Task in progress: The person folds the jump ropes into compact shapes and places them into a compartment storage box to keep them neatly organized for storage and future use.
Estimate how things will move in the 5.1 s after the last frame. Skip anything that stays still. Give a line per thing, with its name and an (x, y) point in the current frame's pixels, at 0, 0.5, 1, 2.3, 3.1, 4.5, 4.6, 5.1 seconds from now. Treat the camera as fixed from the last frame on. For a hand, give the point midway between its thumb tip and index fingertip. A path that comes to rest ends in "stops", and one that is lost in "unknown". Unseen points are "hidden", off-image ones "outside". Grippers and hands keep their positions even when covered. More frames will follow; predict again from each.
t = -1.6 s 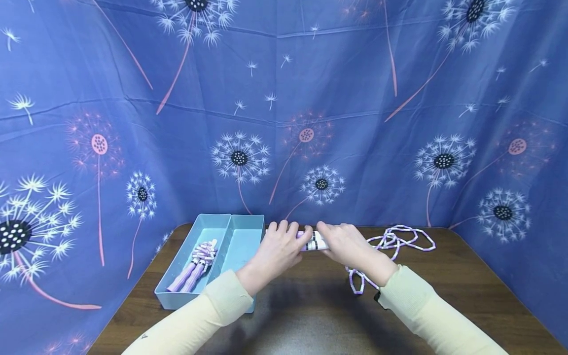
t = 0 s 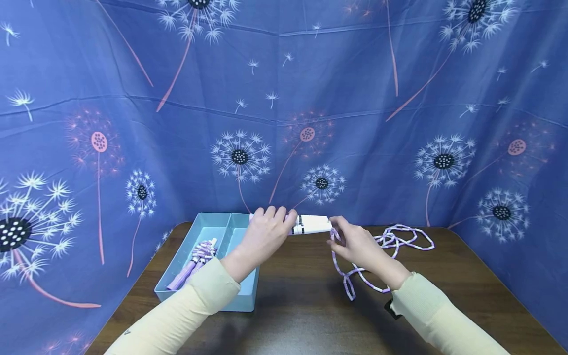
purple and white beaded jump rope: (310, 224) (308, 219) (309, 215) (282, 197) (288, 203) (297, 212) (297, 212) (305, 220)
left hand: (292, 217) (291, 211) (292, 208) (263, 197) (273, 205) (280, 214) (279, 213) (288, 219)
right hand: (335, 234) (339, 251) (343, 263) (355, 260) (352, 233) (353, 223) (354, 223) (342, 225)

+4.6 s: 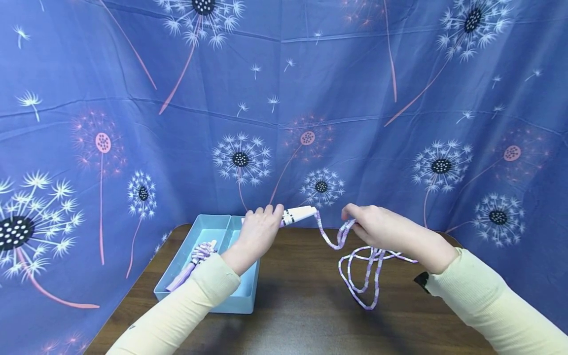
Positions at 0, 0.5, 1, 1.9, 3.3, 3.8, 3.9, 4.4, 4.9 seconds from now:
purple and white beaded jump rope: (297, 214) (305, 221) (315, 228) (321, 248) (325, 260) (327, 264) (327, 264) (325, 263) (323, 262)
left hand: (280, 215) (289, 221) (310, 238) (319, 270) (313, 276) (316, 277) (315, 275) (309, 261) (309, 246)
right hand: (354, 225) (342, 227) (338, 226) (331, 231) (332, 239) (339, 246) (340, 247) (339, 249) (338, 241)

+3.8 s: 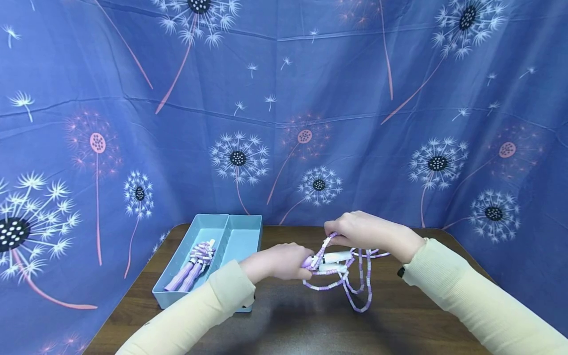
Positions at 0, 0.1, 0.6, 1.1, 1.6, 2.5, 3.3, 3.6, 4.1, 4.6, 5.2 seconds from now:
purple and white beaded jump rope: (325, 261) (325, 261) (323, 261) (321, 259) (322, 260) (322, 243) (312, 223) (305, 221) (297, 228) (301, 236) (309, 250)
left hand: (315, 275) (313, 273) (307, 259) (307, 245) (312, 244) (309, 231) (298, 216) (292, 215) (284, 226) (287, 233) (295, 247)

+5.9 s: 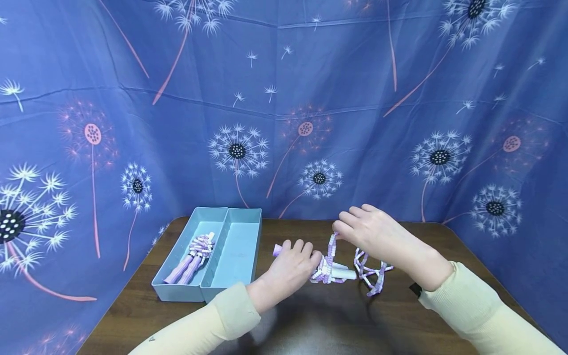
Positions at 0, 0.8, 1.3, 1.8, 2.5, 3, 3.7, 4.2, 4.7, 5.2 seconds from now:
purple and white beaded jump rope: (328, 271) (341, 283) (342, 276) (330, 251) (311, 225) (298, 217) (286, 226) (287, 224) (297, 235) (319, 251)
left hand: (314, 261) (329, 265) (330, 267) (320, 252) (301, 230) (288, 223) (271, 225) (277, 230) (284, 231) (303, 245)
right hand: (344, 234) (348, 240) (347, 247) (336, 258) (326, 272) (330, 277) (340, 268) (337, 273) (340, 254) (344, 231)

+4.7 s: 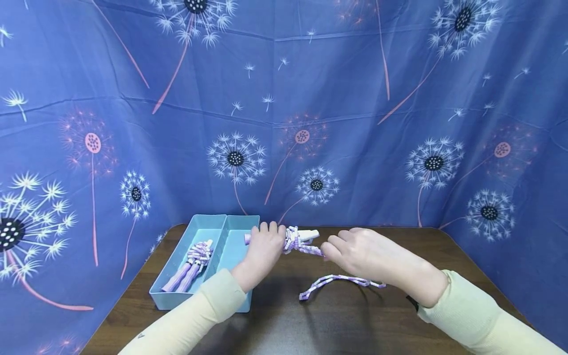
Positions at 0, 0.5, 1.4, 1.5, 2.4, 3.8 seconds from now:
purple and white beaded jump rope: (295, 240) (316, 255) (335, 281) (336, 282) (339, 279) (315, 229)
left hand: (282, 236) (301, 250) (322, 265) (322, 265) (324, 265) (310, 236)
right hand: (336, 257) (341, 234) (347, 228) (347, 229) (348, 243) (329, 264)

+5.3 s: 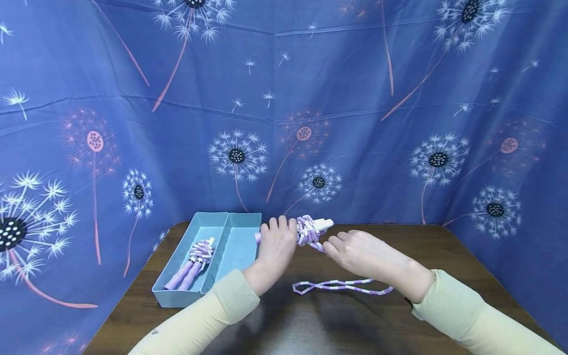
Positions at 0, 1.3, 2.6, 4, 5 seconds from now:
purple and white beaded jump rope: (308, 231) (325, 269) (331, 275) (310, 225) (296, 216)
left hand: (293, 229) (312, 266) (315, 261) (298, 233) (287, 225)
right hand: (339, 253) (350, 243) (347, 231) (330, 266) (328, 271)

